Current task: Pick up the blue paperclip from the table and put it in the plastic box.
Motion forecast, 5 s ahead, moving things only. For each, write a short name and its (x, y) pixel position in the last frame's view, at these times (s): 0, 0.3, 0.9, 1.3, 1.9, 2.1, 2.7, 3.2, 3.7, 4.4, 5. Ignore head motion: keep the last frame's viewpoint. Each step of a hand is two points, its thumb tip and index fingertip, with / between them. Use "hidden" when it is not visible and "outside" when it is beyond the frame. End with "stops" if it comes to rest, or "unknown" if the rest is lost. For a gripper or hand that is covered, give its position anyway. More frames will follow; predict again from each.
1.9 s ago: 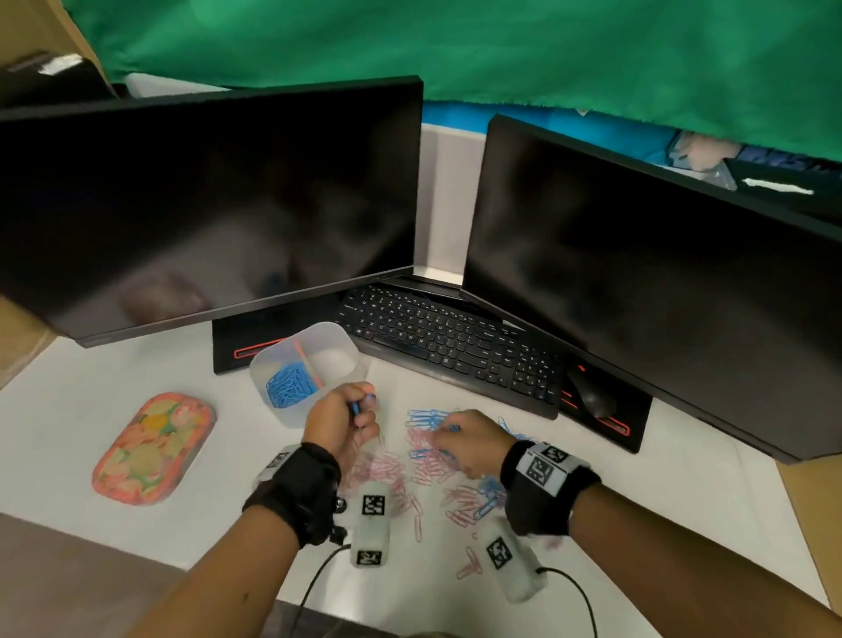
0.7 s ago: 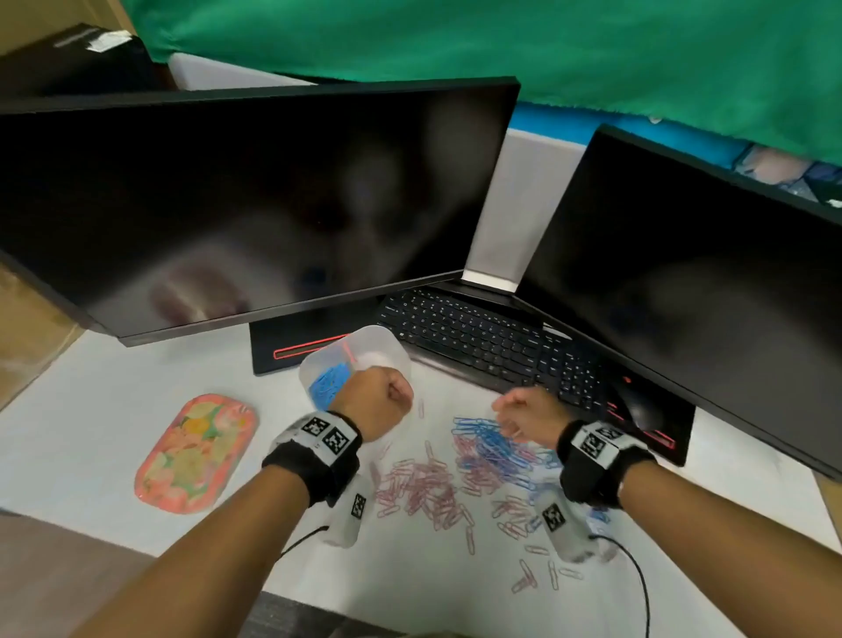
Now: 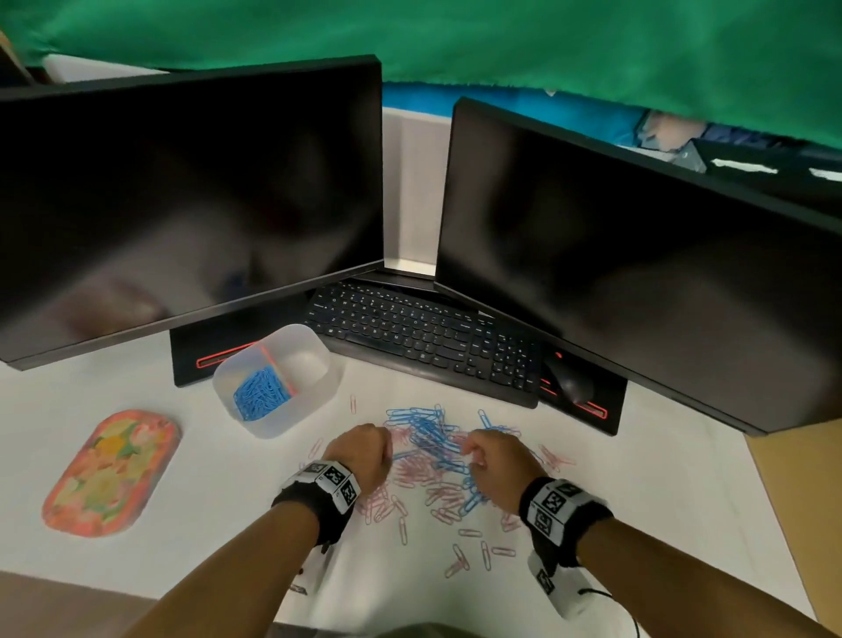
left hand: (382, 453)/(388, 458) (370, 465)/(375, 465) (386, 455)/(382, 449) (389, 455)/(390, 451) (378, 421)/(392, 412) (382, 404)/(389, 399) (397, 412)/(397, 411) (397, 409)/(401, 411) (380, 406)/(392, 407) (377, 399)/(387, 402) (388, 430)/(390, 431)
right hand: (479, 464)/(465, 457) (467, 466)/(448, 457) (468, 461)/(466, 464) (472, 455)/(462, 436) (473, 433)/(472, 435) (464, 416)/(461, 409) (447, 418)/(439, 408) (447, 403)/(447, 411) (463, 397)/(462, 405) (464, 396)/(456, 413) (457, 416)/(432, 411)

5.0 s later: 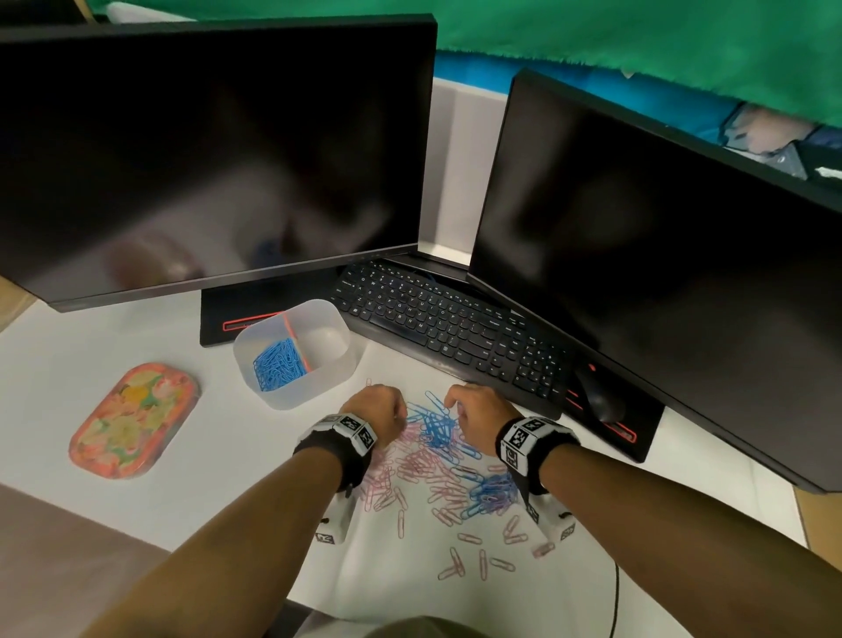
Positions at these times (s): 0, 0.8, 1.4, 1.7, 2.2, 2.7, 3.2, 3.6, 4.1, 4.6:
bunch of blue paperclips: hidden (353, 392) (249, 351) hidden hidden hidden hidden hidden hidden hidden
bunch of blue paperclips: hidden (421, 411) (305, 342) (277, 336) hidden hidden hidden hidden hidden hidden
left hand: (400, 419)/(402, 420) (350, 387)/(361, 390) (252, 328)/(257, 331) (244, 317)/(256, 314) (300, 339)/(308, 341) (441, 456)/(450, 467) (480, 481)/(473, 471) (444, 455)/(457, 455) (462, 480)/(459, 478) (447, 459)/(462, 449)
right hand: (473, 416)/(448, 406) (427, 398)/(412, 402) (304, 324)/(294, 328) (275, 320)/(262, 316) (352, 344)/(336, 344) (560, 465)/(538, 465) (547, 507)/(538, 498) (549, 509)/(539, 496) (566, 489)/(558, 502) (543, 497)/(536, 493)

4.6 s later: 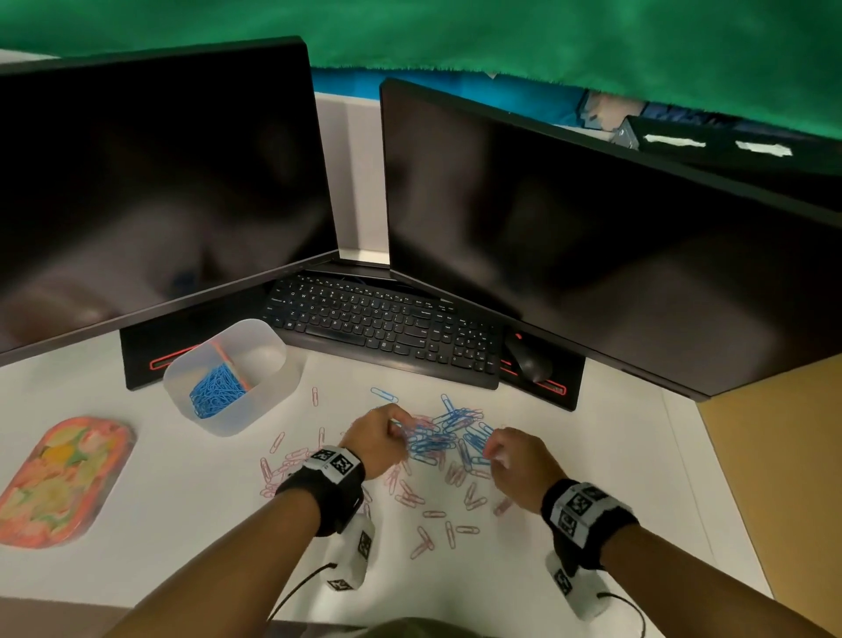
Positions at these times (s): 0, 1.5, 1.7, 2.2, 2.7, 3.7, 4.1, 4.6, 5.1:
bunch of blue paperclips: (399, 428) hidden (379, 416) (377, 388) (391, 394) (208, 375) hidden hidden hidden
bunch of blue paperclips: hidden (516, 444) hidden hidden hidden (278, 374) (204, 365) hidden hidden
left hand: (400, 445)/(413, 433) (393, 430)/(407, 426) (392, 394)/(384, 403) (367, 378)/(384, 377) (382, 389)/(389, 385) (209, 366)/(208, 358) (168, 353)/(183, 351) (239, 357)/(255, 353) (363, 420)/(380, 425)
right hand: (493, 460)/(486, 458) (505, 418)/(507, 434) (502, 422)/(495, 434) (497, 431)/(486, 417) (498, 429)/(492, 423) (260, 370)/(252, 375) (203, 354)/(194, 350) (330, 357)/(317, 364) (493, 418)/(476, 426)

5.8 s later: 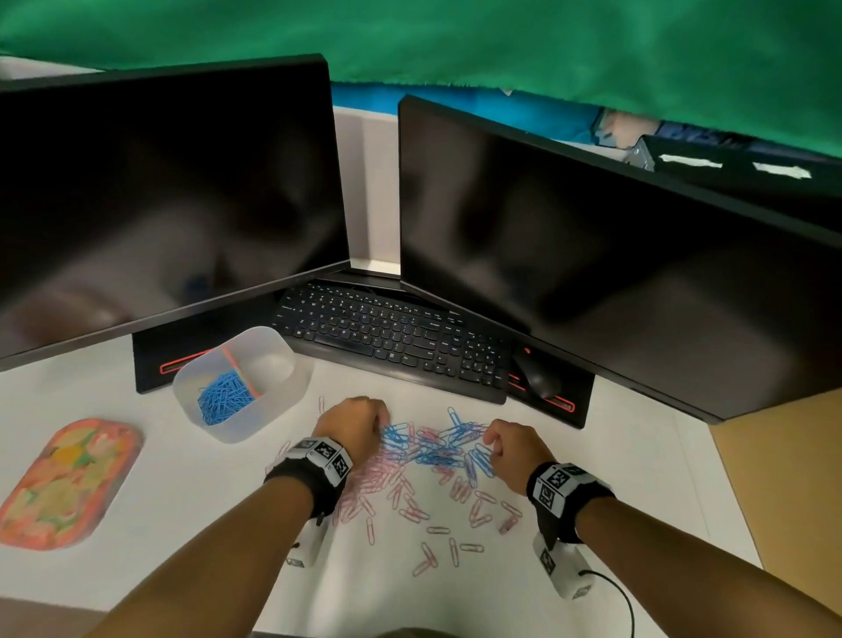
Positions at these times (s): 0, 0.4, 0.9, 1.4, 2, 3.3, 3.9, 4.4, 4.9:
bunch of blue paperclips: hidden hidden (377, 422) hidden hidden (293, 414) hidden hidden hidden
bunch of blue paperclips: hidden hidden hidden hidden (482, 458) (370, 412) (229, 377) hidden hidden
left hand: (370, 422)/(388, 421) (381, 426)/(388, 428) (362, 429)/(377, 424) (358, 410)/(368, 402) (380, 416)/(377, 415) (298, 394)/(303, 382) (191, 362)/(189, 359) (253, 369)/(261, 358) (370, 417)/(383, 417)
right hand: (500, 453)/(486, 442) (503, 460)/(490, 450) (507, 439)/(499, 449) (491, 462)/(490, 454) (494, 462)/(484, 452) (367, 399)/(356, 410) (221, 368)/(215, 370) (331, 365)/(324, 372) (490, 440)/(476, 442)

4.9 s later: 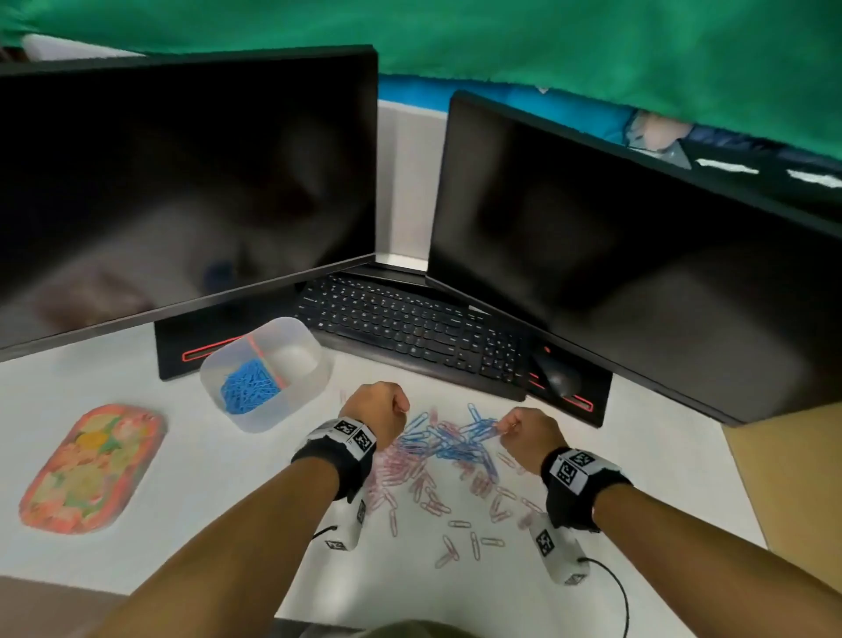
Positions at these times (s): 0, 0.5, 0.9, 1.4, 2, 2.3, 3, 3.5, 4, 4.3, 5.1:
bunch of blue paperclips: hidden hidden (417, 415) (416, 421) (414, 428) (413, 432) (387, 405) (357, 403) (220, 383) hidden hidden
bunch of blue paperclips: hidden hidden hidden hidden hidden (477, 427) (478, 429) (408, 390) (251, 367) hidden hidden
left hand: (395, 410)/(407, 411) (414, 421)/(413, 411) (397, 412)/(413, 413) (389, 410)/(406, 407) (411, 434)/(415, 436) (402, 425)/(408, 428) (407, 407)/(413, 413) (356, 382)/(370, 383) (211, 352)/(226, 359) (211, 344)/(222, 356) (400, 419)/(410, 413)
right hand: (513, 437)/(499, 438) (506, 436)/(492, 426) (481, 431)/(479, 417) (482, 413)/(475, 419) (489, 410)/(487, 407) (489, 430)/(478, 424) (488, 431)/(473, 423) (401, 384)/(390, 383) (261, 363)/(252, 364) (276, 354)/(273, 350) (499, 436)/(482, 437)

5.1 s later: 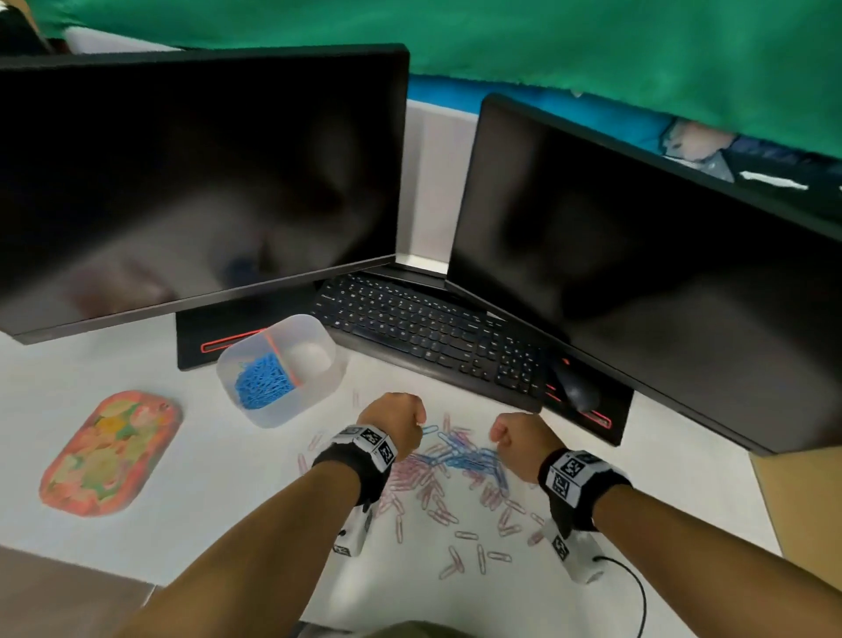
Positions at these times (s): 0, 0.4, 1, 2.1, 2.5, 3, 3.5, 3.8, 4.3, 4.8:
bunch of blue paperclips: hidden hidden hidden hidden (410, 434) (416, 440) (422, 446) (425, 449) (392, 426) (374, 421)
bunch of blue paperclips: hidden hidden hidden hidden (510, 445) (456, 461) (450, 467) (448, 469) (445, 469) hidden
left hand: (411, 424)/(421, 419) (416, 424)/(418, 423) (414, 419)/(434, 407) (431, 441)/(450, 431) (411, 421)/(422, 423) (418, 419)/(426, 432) (417, 451)/(422, 454) (409, 439)/(418, 445) (407, 439)/(416, 439) (396, 434)/(399, 434)
right hand: (511, 448)/(494, 448) (512, 453)/(499, 451) (531, 459)/(523, 451) (495, 450)/(485, 452) (495, 435)/(485, 426) (460, 465)/(447, 453) (460, 463)/(455, 458) (458, 462)/(455, 460) (465, 467)/(447, 463) (456, 453)/(450, 453)

